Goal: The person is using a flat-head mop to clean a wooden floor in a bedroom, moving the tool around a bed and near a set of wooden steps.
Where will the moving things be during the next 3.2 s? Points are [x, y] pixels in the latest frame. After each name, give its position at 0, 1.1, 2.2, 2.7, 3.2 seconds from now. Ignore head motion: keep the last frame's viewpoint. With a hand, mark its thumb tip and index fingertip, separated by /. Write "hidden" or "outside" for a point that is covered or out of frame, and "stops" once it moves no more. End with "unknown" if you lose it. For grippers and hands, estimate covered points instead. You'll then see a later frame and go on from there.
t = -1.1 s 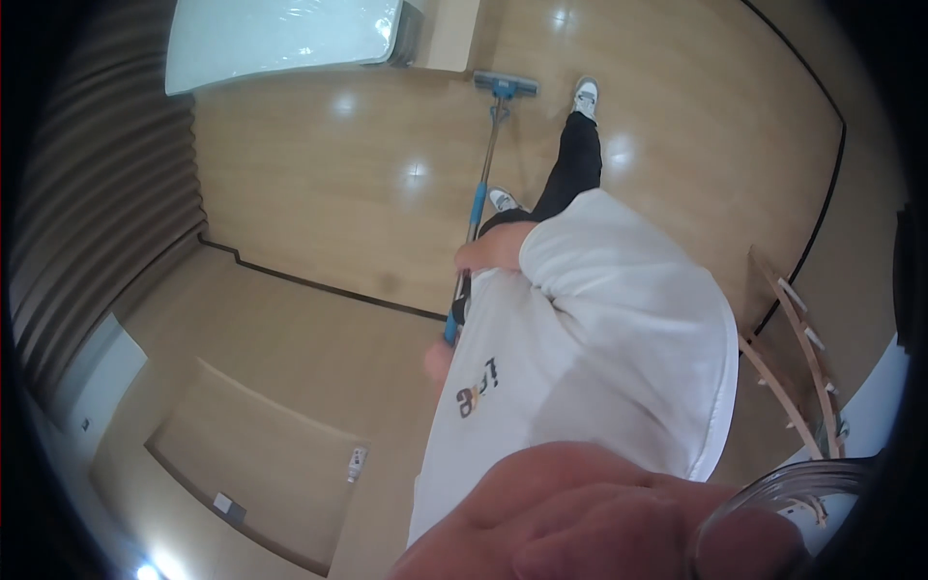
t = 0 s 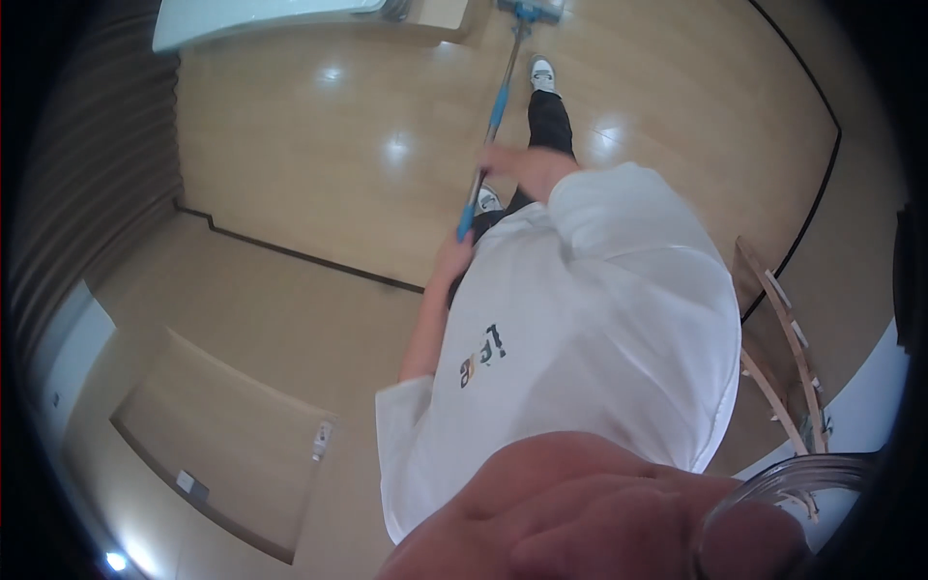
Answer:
blue flat-head mop: [500, 104] outside [448, 133] [497, 50] [283, 163]
left hand: [471, 227]/[463, 228] [602, 44]/[601, 61] [399, 217]/[391, 219] [465, 111]/[460, 128] [216, 229]/[215, 224]
right hand: [475, 177]/[474, 176] [567, 18]/[569, 24] [416, 167]/[412, 170] [496, 69]/[494, 78] [266, 189]/[267, 193]

